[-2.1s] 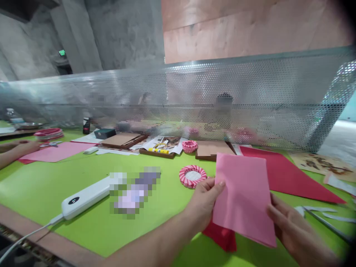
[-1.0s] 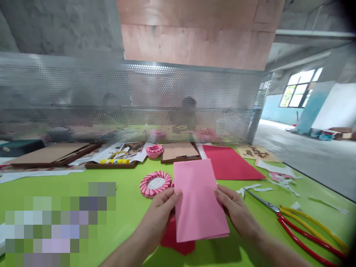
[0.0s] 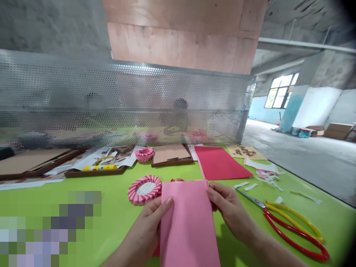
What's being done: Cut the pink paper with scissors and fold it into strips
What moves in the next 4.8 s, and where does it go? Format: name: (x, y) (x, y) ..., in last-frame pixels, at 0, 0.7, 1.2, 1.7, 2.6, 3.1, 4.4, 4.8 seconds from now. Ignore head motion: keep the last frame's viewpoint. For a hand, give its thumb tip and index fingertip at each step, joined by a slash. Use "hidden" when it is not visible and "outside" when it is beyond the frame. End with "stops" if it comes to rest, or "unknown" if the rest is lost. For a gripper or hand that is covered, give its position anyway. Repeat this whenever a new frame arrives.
folded pink paper: (188, 224) (187, 223) (188, 223) (188, 224) (192, 227) (190, 230) (193, 233) (194, 239)
left hand: (177, 200)/(180, 204) (176, 201)/(182, 199) (177, 203)/(180, 212) (175, 202)/(180, 211) (176, 203)/(183, 207) (174, 202)/(179, 211) (175, 203)/(173, 215) (178, 210)/(173, 224)
right hand: (205, 189)/(208, 205) (209, 194)/(206, 186) (209, 195)/(208, 202) (208, 194)/(211, 207) (209, 192)/(216, 208) (206, 194)/(210, 202) (203, 195)/(199, 197) (207, 190)/(203, 182)

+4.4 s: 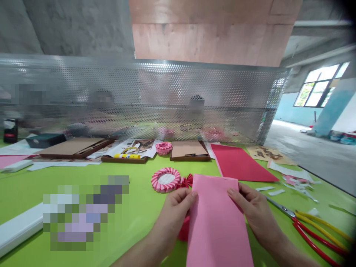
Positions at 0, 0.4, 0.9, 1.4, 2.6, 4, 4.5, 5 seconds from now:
folded pink paper: (217, 222) (220, 229) (226, 257) (229, 253) (269, 228) (225, 224) (213, 217) (193, 183)
left hand: (199, 193)/(197, 203) (204, 199)/(198, 211) (218, 248)/(209, 256) (222, 246)/(210, 252) (221, 227)/(212, 238) (203, 199)/(206, 213) (208, 203)/(206, 206) (189, 186)/(189, 200)
right hand: (228, 190)/(222, 191) (233, 185)/(227, 177) (219, 234)/(224, 246) (228, 219)/(237, 228) (252, 174)/(262, 188) (238, 181)/(222, 182) (218, 206)/(212, 201) (231, 183)/(224, 182)

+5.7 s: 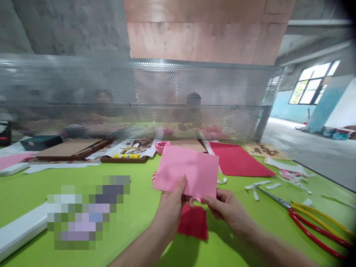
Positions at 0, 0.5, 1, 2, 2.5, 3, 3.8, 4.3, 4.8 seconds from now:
folded pink paper: (187, 173) (179, 171) (208, 153) (177, 173) (159, 162) (174, 162) (166, 166) stops
scissors with red and yellow handles: (295, 209) (295, 209) (295, 209) hidden hidden (301, 181) (224, 198) (225, 200) (225, 202)
left hand: (188, 177)/(190, 186) (181, 173)/(181, 179) (185, 175)/(176, 166) (187, 177)/(183, 174) (170, 166)/(168, 164) (180, 165)/(177, 161) (167, 166)/(168, 164) (168, 167)/(171, 165) (168, 168)/(171, 165)
right hand: (202, 197)/(209, 208) (206, 199)/(203, 186) (224, 159)/(222, 157) unknown

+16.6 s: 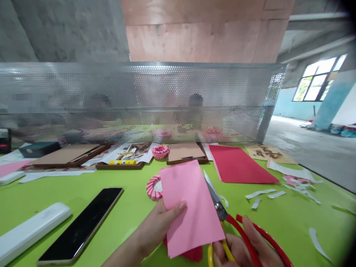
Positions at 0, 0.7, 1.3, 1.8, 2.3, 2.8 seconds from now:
right hand: (242, 215)/(219, 254) (241, 216)/(220, 256) (241, 217)/(228, 260) (241, 213)/(227, 255) (237, 213)/(223, 253) (236, 213)/(221, 256)

